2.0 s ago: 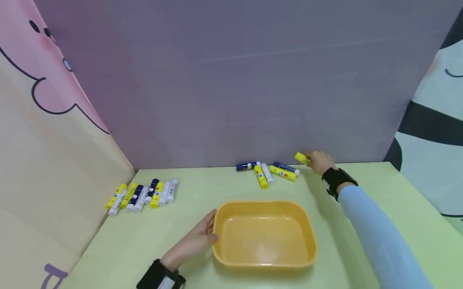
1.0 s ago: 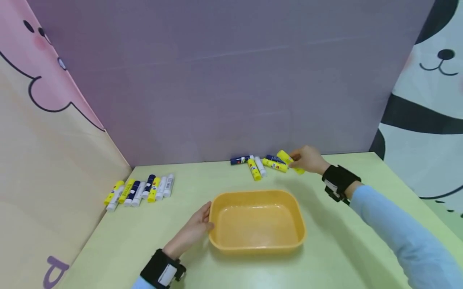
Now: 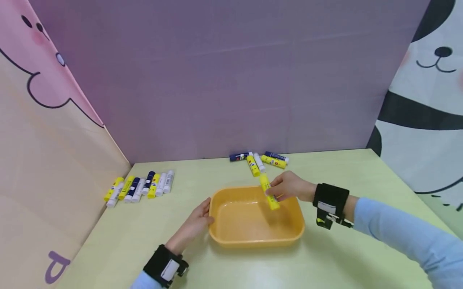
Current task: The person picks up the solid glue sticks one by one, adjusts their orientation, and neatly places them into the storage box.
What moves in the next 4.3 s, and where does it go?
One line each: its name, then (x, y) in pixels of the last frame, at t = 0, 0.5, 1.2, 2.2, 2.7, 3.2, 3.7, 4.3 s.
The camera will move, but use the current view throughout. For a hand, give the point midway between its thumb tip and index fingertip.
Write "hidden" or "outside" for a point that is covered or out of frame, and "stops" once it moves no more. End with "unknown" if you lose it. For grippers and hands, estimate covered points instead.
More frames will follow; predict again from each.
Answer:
yellow glue stick: (269, 192) (261, 211) (260, 216) stops
right hand: (268, 191) (260, 210) (260, 213) (262, 213) (265, 207) (269, 187) (285, 164) (281, 153)

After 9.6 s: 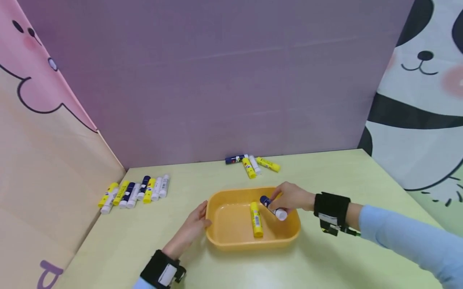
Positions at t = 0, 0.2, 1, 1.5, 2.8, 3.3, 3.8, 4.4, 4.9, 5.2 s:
navy blue glue stick: (273, 208) (272, 212) (266, 219) stops
right hand: (271, 205) (270, 210) (264, 217) (262, 215) (277, 164) (276, 169) (276, 167) (278, 167) (277, 169) (271, 174)

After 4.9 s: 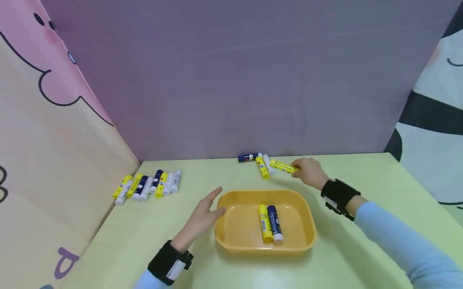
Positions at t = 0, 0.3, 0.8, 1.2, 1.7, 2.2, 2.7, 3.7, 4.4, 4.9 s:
yellow glue stick: (284, 167) (278, 174) (270, 194) (269, 200) (268, 202) (256, 208) (245, 221) (252, 225) (254, 226) (235, 227)
left hand: (225, 197) (245, 192) (266, 194) (264, 199) (263, 200) (253, 208) (250, 211) (256, 214) (255, 215) (233, 196)
right hand: (292, 171) (286, 176) (274, 194) (271, 199) (270, 200) (284, 190) (306, 208) (303, 213) stops

